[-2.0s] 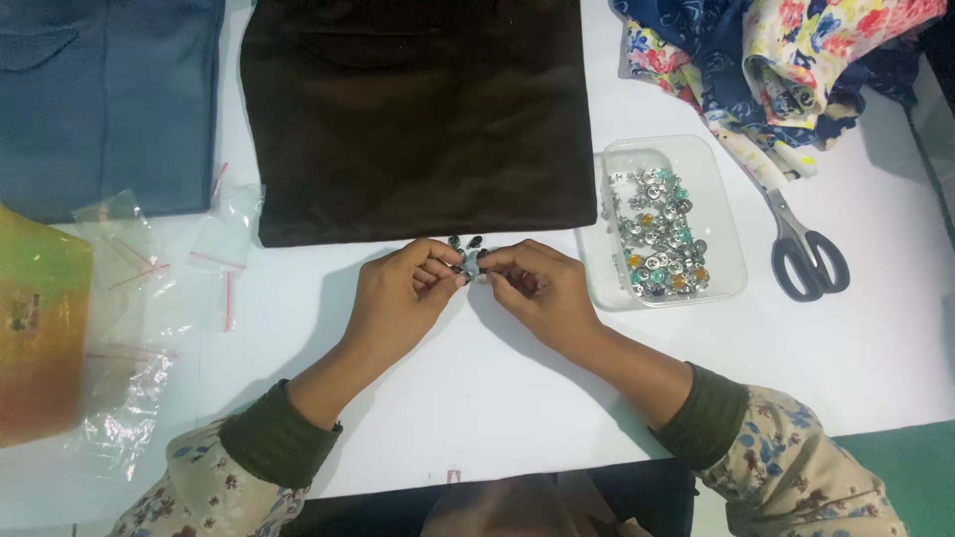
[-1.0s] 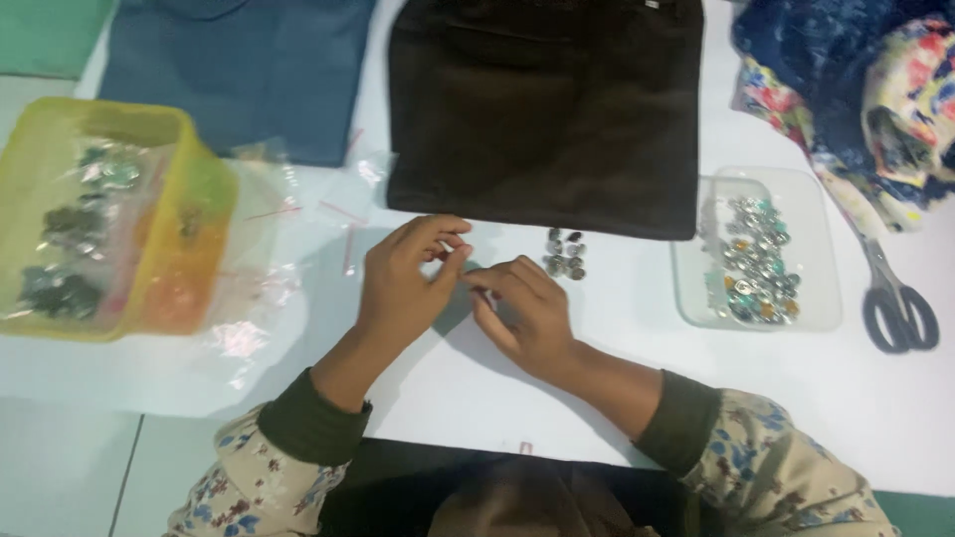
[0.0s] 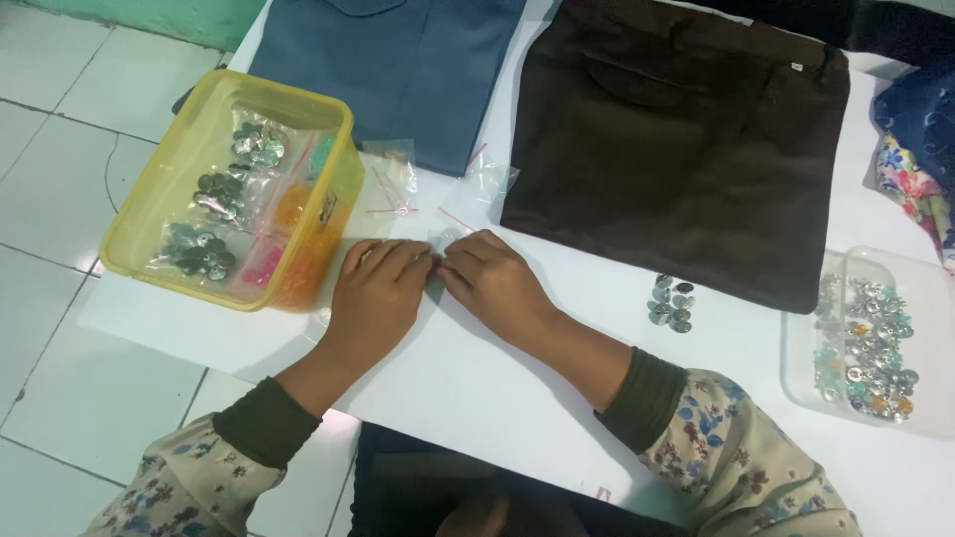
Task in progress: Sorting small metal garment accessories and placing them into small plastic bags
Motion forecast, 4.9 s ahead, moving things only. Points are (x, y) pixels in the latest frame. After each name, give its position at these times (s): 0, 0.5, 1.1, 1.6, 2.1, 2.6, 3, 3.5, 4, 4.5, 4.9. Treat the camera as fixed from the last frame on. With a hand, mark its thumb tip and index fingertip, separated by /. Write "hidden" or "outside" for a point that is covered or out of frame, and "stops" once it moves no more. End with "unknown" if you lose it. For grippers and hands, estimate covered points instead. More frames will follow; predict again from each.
small clear zip bag: (433, 257) (436, 263) (535, 249) (628, 289) (616, 292) (599, 309) (610, 299) (581, 322) (593, 283) (604, 285) (621, 298)
left hand: (421, 268)/(430, 262) (427, 263)/(418, 263) (544, 280)/(542, 216) (659, 267)/(662, 260) (638, 275)/(624, 279) (633, 286)/(621, 290) (637, 343)/(658, 264) (623, 334)/(643, 260) (639, 311)/(637, 234) (652, 320)/(651, 252) (661, 334)/(662, 259)
right hand: (442, 271)/(443, 262) (457, 257)/(451, 255) (561, 254)/(556, 233) (672, 279)/(683, 254) (661, 287)/(670, 265) (642, 306)/(647, 297) (643, 309)/(637, 307) (641, 317)/(635, 309) (729, 255)/(726, 249) (682, 283)/(682, 283) (696, 296)/(692, 290)

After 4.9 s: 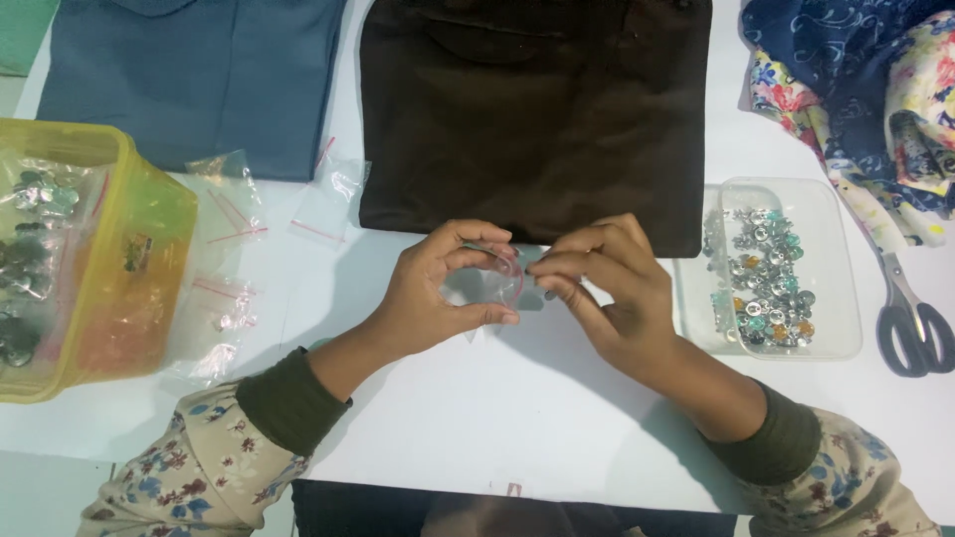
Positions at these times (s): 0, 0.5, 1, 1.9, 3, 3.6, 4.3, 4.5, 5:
small clear zip bag: (492, 283) (497, 295) (464, 337) (487, 307) (485, 271) (514, 297) (510, 301) (507, 304) (500, 299)
dark metal button: (528, 272) (500, 313) (473, 354) hidden hidden hidden hidden hidden hidden
left hand: (517, 322)/(505, 240) (525, 334)/(514, 241) (479, 284)/(502, 219) (496, 279)/(536, 270) (512, 300)/(503, 228) (514, 294)/(508, 254) (521, 303)/(491, 280) (518, 299)/(490, 276) (511, 332)/(524, 246)
right hand: (540, 275)/(534, 270) (525, 302)/(507, 286) (501, 320)/(496, 297) (525, 298)/(531, 296) (549, 295)/(552, 289) (540, 279)/(544, 275) (536, 285)/(537, 279) (519, 315)/(516, 292) (524, 314)/(525, 313)

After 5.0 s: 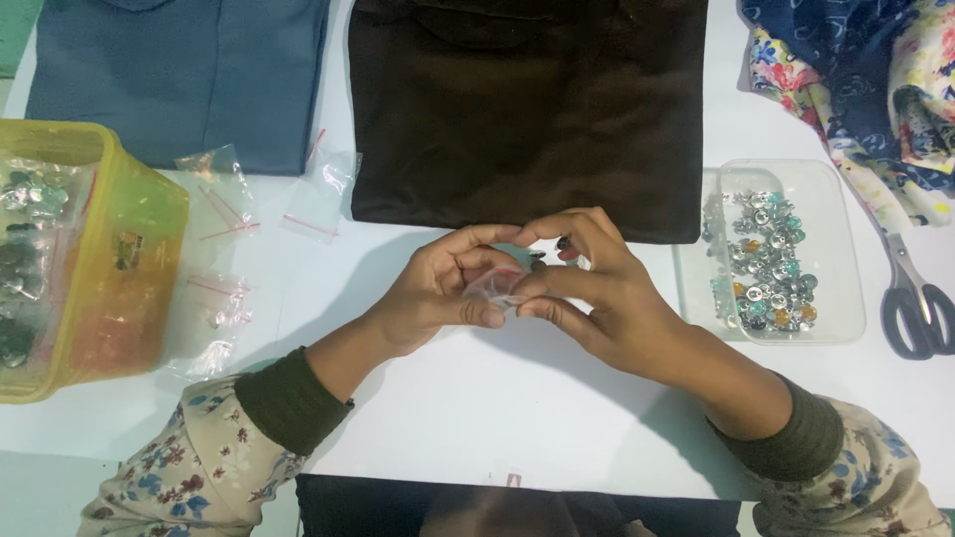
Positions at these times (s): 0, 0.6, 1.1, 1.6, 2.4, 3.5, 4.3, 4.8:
small clear zip bag: (492, 289) (462, 283) (481, 308) (475, 297) (479, 303) (474, 300) (479, 305) (480, 307)
dark metal button: hidden (537, 279) (495, 304) hidden hidden hidden hidden hidden
dark metal button: (537, 261) (537, 261) (537, 261) (532, 251) (497, 300) hidden hidden hidden
dark metal button: (563, 243) (563, 243) (563, 243) (563, 243) (563, 243) (558, 248) (490, 296) hidden
left hand: (504, 322)/(516, 235) (518, 292)/(492, 267) (539, 313)/(516, 293) (528, 310)/(502, 282) (522, 306)/(502, 288) (524, 300)/(501, 280) (521, 312)/(504, 280) (518, 311)/(503, 283)
right hand: (517, 303)/(517, 303) (542, 273)/(539, 270) (513, 309)/(496, 308) (546, 252)/(538, 250) (511, 304)/(493, 303) (563, 258)/(562, 250) (500, 301)/(488, 299) (495, 309)/(490, 304)

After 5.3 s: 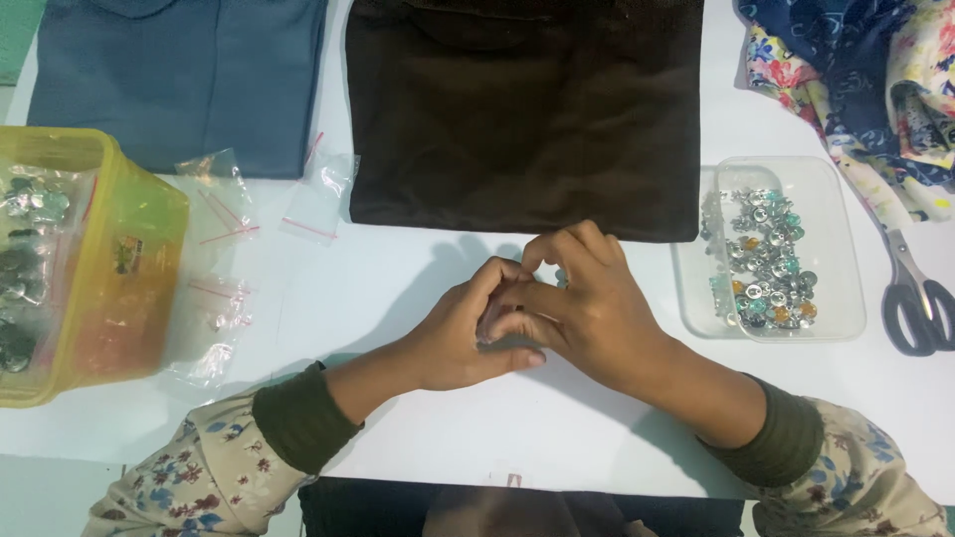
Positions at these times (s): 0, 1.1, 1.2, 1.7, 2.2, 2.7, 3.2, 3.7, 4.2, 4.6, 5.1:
small clear zip bag: (489, 318) (487, 285) (488, 284) (496, 288) (492, 290) (496, 287) (495, 291) (495, 288) (496, 287) (496, 289) (489, 295)
dark metal button: hidden (581, 261) (572, 246) (530, 261) hidden hidden hidden hidden hidden hidden hidden
dark metal button: hidden (571, 275) (571, 275) (570, 276) (569, 277) (534, 268) (515, 281) hidden hidden hidden hidden
dark metal button: (572, 289) (572, 289) (572, 289) (572, 289) (572, 289) (572, 289) (572, 289) (572, 291) (565, 299) (539, 267) hidden
left hand: (538, 361)/(532, 295) (523, 329)/(519, 255) (524, 327)/(521, 255) (532, 325)/(529, 264) (528, 328)/(527, 263) (526, 323)/(524, 262) (529, 326)/(526, 263) (527, 322)/(526, 260) stops
right hand: (492, 319)/(506, 301) (589, 265)/(588, 262) (581, 253)/(577, 248) (548, 265)/(536, 261) (580, 271)/(577, 269) (539, 268)/(535, 262) (527, 284)/(523, 282) (586, 287)/(580, 283) (574, 310)/(558, 292) (555, 274)/(539, 258) (526, 308)/(497, 302)

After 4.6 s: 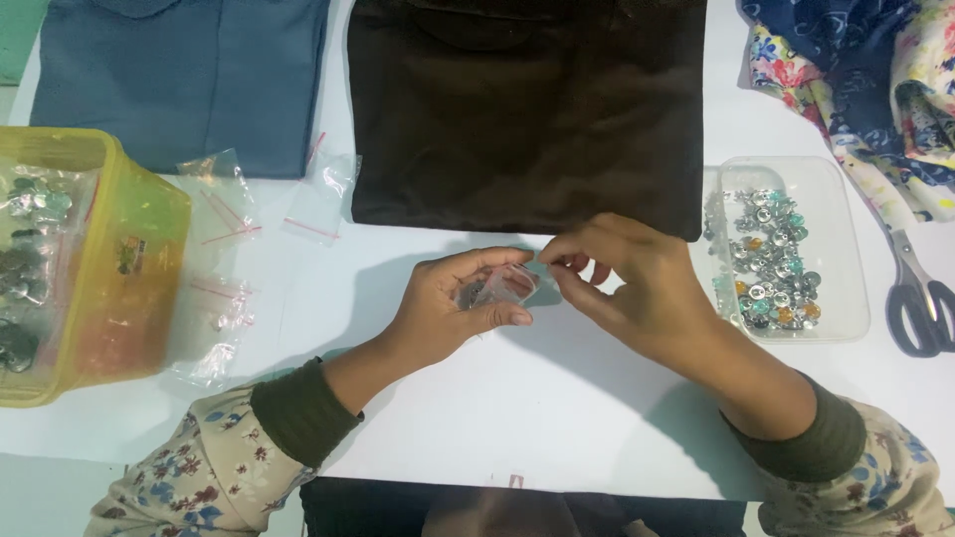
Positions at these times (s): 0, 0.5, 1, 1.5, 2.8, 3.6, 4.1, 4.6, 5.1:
small clear zip bag: (498, 288) (491, 293) (499, 311) (509, 287) (121, 276) outside outside outside outside
left hand: (529, 322)/(526, 259) (528, 318)/(524, 261) (515, 295)/(519, 253) (506, 277)/(503, 259) (257, 290)/(208, 246) outside outside/(8, 237) (1, 259)/(16, 246) (208, 249)/(207, 210)
right hand: (558, 272)/(541, 257) (529, 307)/(500, 300) (520, 318)/(521, 312) (538, 284)/(533, 272) (228, 215)/(233, 211) (19, 226)/outside (79, 235)/(80, 229) (66, 234)/(86, 234) (252, 249)/(235, 228)

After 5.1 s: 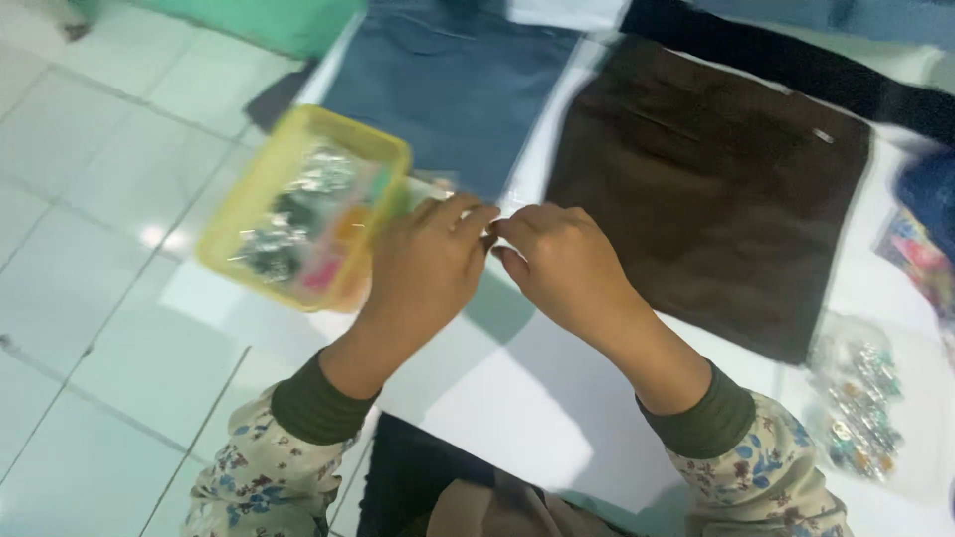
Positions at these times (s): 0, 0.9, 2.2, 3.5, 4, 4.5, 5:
shiny silver snap button: hidden hidden hidden hidden (951, 363) (947, 353) (827, 349)
left hand: (476, 243)/(491, 218) (846, 389)/(847, 383) (837, 377)/(830, 366) (858, 365)/(852, 360) outside outside (836, 343)/(851, 337)
right hand: (502, 252)/(496, 234) (905, 378)/(893, 356) (880, 376)/(872, 366) (885, 384)/(884, 370) (931, 374)/(943, 361) (939, 365)/(946, 349) (822, 360)/(829, 348)

